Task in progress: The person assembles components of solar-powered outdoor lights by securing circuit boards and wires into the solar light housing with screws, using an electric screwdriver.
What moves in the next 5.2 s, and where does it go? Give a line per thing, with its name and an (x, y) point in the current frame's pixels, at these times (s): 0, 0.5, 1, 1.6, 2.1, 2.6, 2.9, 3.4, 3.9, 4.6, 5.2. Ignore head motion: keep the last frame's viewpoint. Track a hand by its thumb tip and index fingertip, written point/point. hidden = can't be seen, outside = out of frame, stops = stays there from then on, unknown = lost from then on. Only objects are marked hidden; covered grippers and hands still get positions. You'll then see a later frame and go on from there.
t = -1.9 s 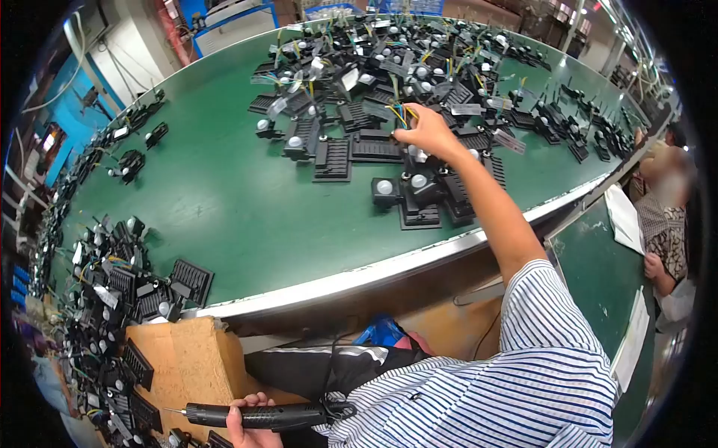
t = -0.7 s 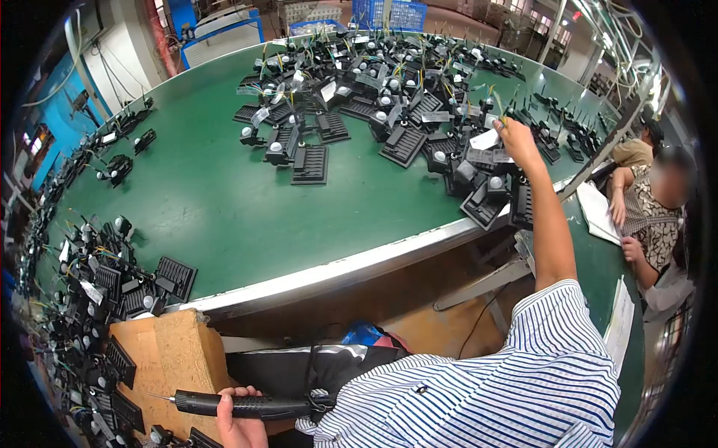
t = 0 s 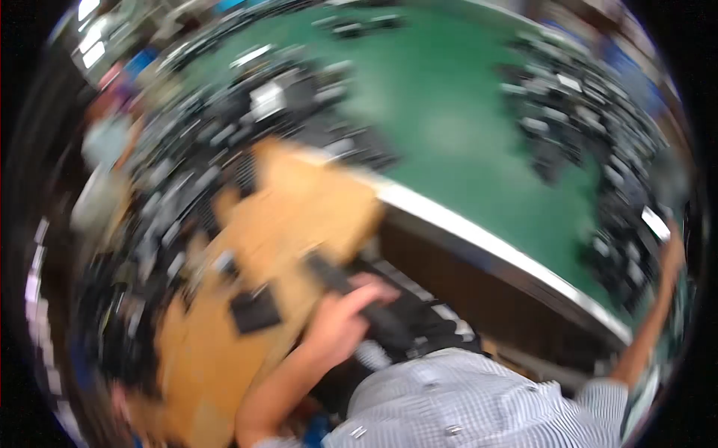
black electric screwdriver: (359, 300) (289, 403) outside outside (280, 433) (376, 267) (397, 207) (381, 235) (373, 307) (339, 202) (348, 190)
bunch of black sensor lights: (626, 252) (471, 376) (186, 409) (180, 393) (180, 386) stops
left hand: (377, 293)/(382, 290) (293, 400)/(299, 388) outside outside (275, 432)/(274, 423) (377, 314)/(344, 275) (237, 326)/(235, 323) (185, 332)/(189, 335) (239, 323)/(236, 311) (211, 323)/(206, 318) (112, 336)/(114, 336)
right hand: (665, 231)/(666, 221) (343, 309)/(314, 188) (137, 420)/(142, 407) (148, 417)/(140, 397) (175, 387)/(167, 376) (407, 323)/(381, 282) (402, 269)/(392, 227) (389, 300)/(371, 254) (402, 349)/(373, 310) (336, 246)/(336, 202) (341, 227)/(350, 193)

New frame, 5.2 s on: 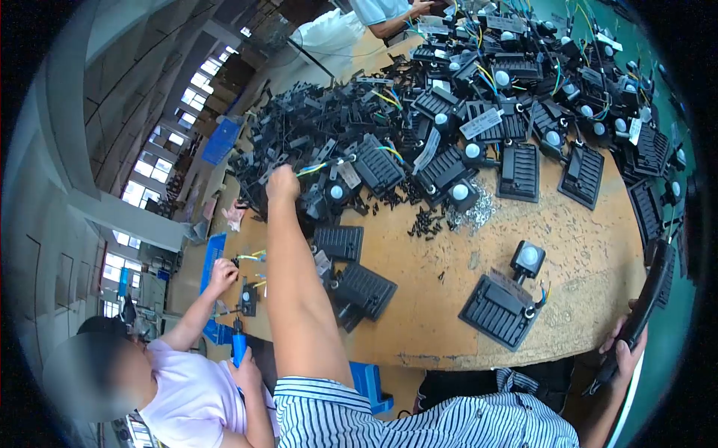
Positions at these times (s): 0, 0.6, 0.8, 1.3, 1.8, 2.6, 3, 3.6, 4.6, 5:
black electric screwdriver: (642, 308) (638, 309) (635, 313) (633, 319) (631, 319) (568, 397) (537, 409) (535, 405) (551, 398) (553, 404)
black sensor light with wires: (501, 306) (501, 306) (501, 306) (501, 306) (512, 304) (521, 291) stops
black U-shaped metal bracket: hidden hidden (461, 338) (491, 341) hidden hidden hidden hidden hidden hidden
small black screw: hidden hidden hidden hidden hidden hidden (515, 348) (511, 360) (537, 321) (544, 333)
left hand: (289, 174)/(290, 174) (279, 211)/(282, 203) (446, 343)/(456, 337) (475, 338)/(482, 334) (511, 311)/(491, 270) (443, 279)/(448, 265) (506, 348)/(520, 335) (511, 358)/(514, 351) (471, 234)/(466, 229) (457, 235)/(453, 234)
right hand: (619, 339)/(635, 299) (618, 341)/(631, 298) (616, 344)/(628, 300) (614, 344)/(626, 305) (614, 344)/(626, 303) (544, 430)/(564, 401) outside/(538, 408) (526, 446)/(543, 404) (533, 442)/(551, 399) (534, 447)/(552, 408)

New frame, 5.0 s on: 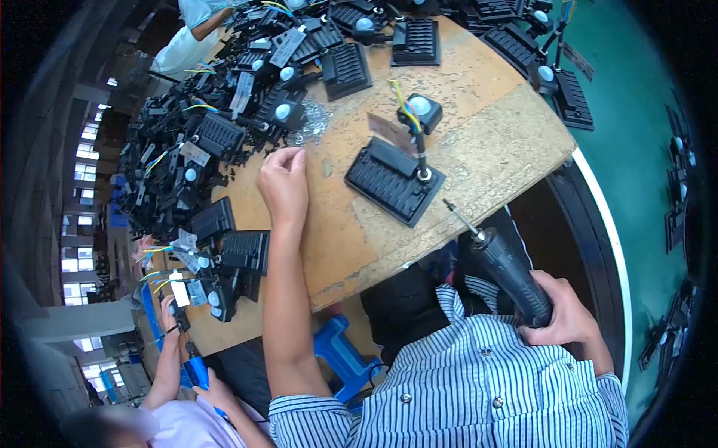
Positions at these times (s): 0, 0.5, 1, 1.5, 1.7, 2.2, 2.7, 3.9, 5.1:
black sensor light with wires: (396, 176) (396, 176) (414, 186) stops
small black screw: (448, 204) (443, 209) (440, 208) (432, 207) (432, 203) (432, 204) (432, 202) (443, 202) hidden
left hand: (299, 152)/(298, 154) (372, 158)/(369, 154) (383, 166)/(381, 160) (420, 195)/(415, 192) (420, 200)/(417, 198) (421, 201)/(420, 199) (359, 185)/(350, 175) (363, 160)/(366, 150) (401, 170)/(400, 155)
right hand: (523, 335)/(514, 282) (524, 337)/(517, 282) (522, 332)/(516, 284) (517, 333)/(509, 279) (516, 334)/(510, 283) (513, 335)/(507, 280) (515, 335)/(507, 281) (524, 329)/(520, 272) (534, 321)/(523, 271)

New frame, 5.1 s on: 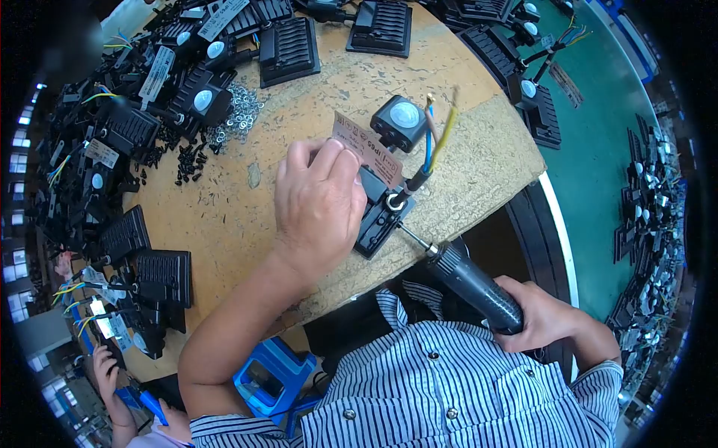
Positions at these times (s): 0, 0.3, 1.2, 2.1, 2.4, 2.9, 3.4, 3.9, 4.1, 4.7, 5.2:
black electric screwdriver: (476, 287) (476, 286) (528, 286) (519, 196) (527, 226) (531, 270) (486, 309) (466, 318) (464, 317) (487, 285) (479, 297)
black sensor light with wires: (368, 199) (368, 199) (369, 182) (360, 189) stops
small black screw: hidden hidden hidden hidden hidden hidden (333, 287) (394, 289) (387, 250) (422, 193) (406, 217)
left hand: (354, 186)/(354, 167) (353, 184)/(353, 171) (440, 210)/(420, 193) (215, 152)/(216, 143) (218, 150)/(215, 146) (196, 171)/(189, 151) (314, 299)/(317, 270) (385, 298)/(382, 270) (385, 291)/(380, 245) (240, 148)/(237, 143) (243, 137)/(236, 136)
right hand: (497, 345)/(483, 294) (499, 347)/(479, 306) (518, 347)/(512, 289) (504, 262)/(500, 192) (513, 291)/(510, 224) (516, 331)/(516, 268) (493, 372)/(482, 312) (484, 372)/(468, 315) (484, 372)/(466, 316) (494, 352)/(484, 294) (492, 356)/(481, 301)

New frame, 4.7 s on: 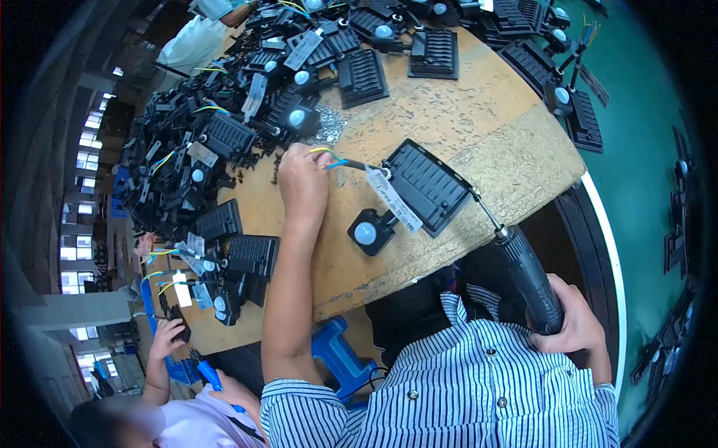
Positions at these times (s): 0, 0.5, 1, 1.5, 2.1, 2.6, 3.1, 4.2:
black electric screwdriver: (530, 278) (523, 291) (523, 295) (523, 290) (522, 293) (509, 285) (507, 282) (514, 287)
small black screw: (473, 194) (462, 215) (466, 222) (468, 215) (465, 220) (446, 215) (445, 211) (451, 215)
left hand: (328, 156)/(325, 152) (330, 147)/(324, 146) (325, 148)/(322, 144) (329, 145)/(323, 144) (362, 194)/(358, 191) (440, 211)/(433, 205) (441, 208)/(436, 208) (418, 217)/(429, 190)
right hand: (532, 344)/(527, 286) (530, 349)/(526, 295) (529, 351)/(524, 298) (526, 349)/(524, 294) (527, 351)/(524, 299) (517, 341)/(510, 287) (519, 339)/(503, 289) (522, 345)/(523, 291)

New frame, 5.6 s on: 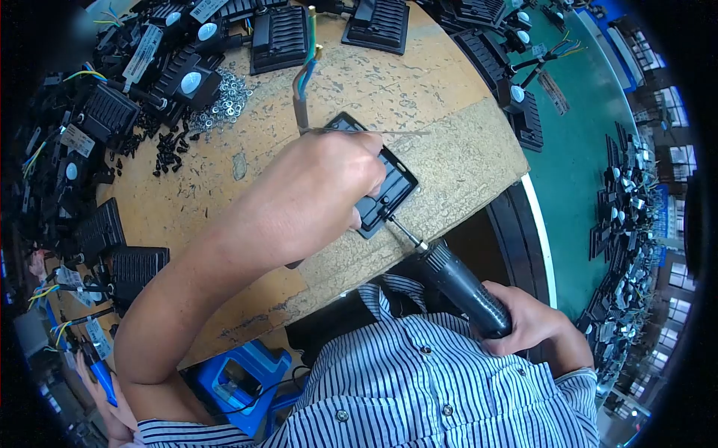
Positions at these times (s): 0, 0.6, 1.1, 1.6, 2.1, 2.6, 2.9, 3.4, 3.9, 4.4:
black electric screwdriver: (467, 288) (478, 296) (585, 267) (589, 261) (576, 256) (579, 260) (575, 264) (570, 253) (550, 228) (548, 210)
black sensor light with wires: (365, 179) (350, 169) (337, 173) (539, 168) (549, 41) (549, 41) (549, 41) hidden hidden hidden
black sensor light with wires: (527, 118) (527, 118) (527, 118) (527, 118) (527, 118) (521, 119) (551, 142) (383, 159) stops
left hand: (350, 215)/(363, 188) (351, 219)/(366, 184) (359, 258)/(346, 215) (584, 185)/(594, 174) (558, 150)/(557, 145) (540, 86)/(521, 84) (577, 96)/(562, 94) (412, 209)/(432, 196) (34, 201)/(34, 198) (63, 139)/(63, 137)
right hand: (483, 352)/(463, 300) (504, 336)/(458, 312) (573, 315)/(573, 270) (586, 282)/(582, 255) (570, 284)/(569, 254) (570, 283)/(573, 254) (567, 277)/(570, 251) (562, 269)/(567, 234) (544, 261)/(539, 203) (547, 238)/(541, 194)

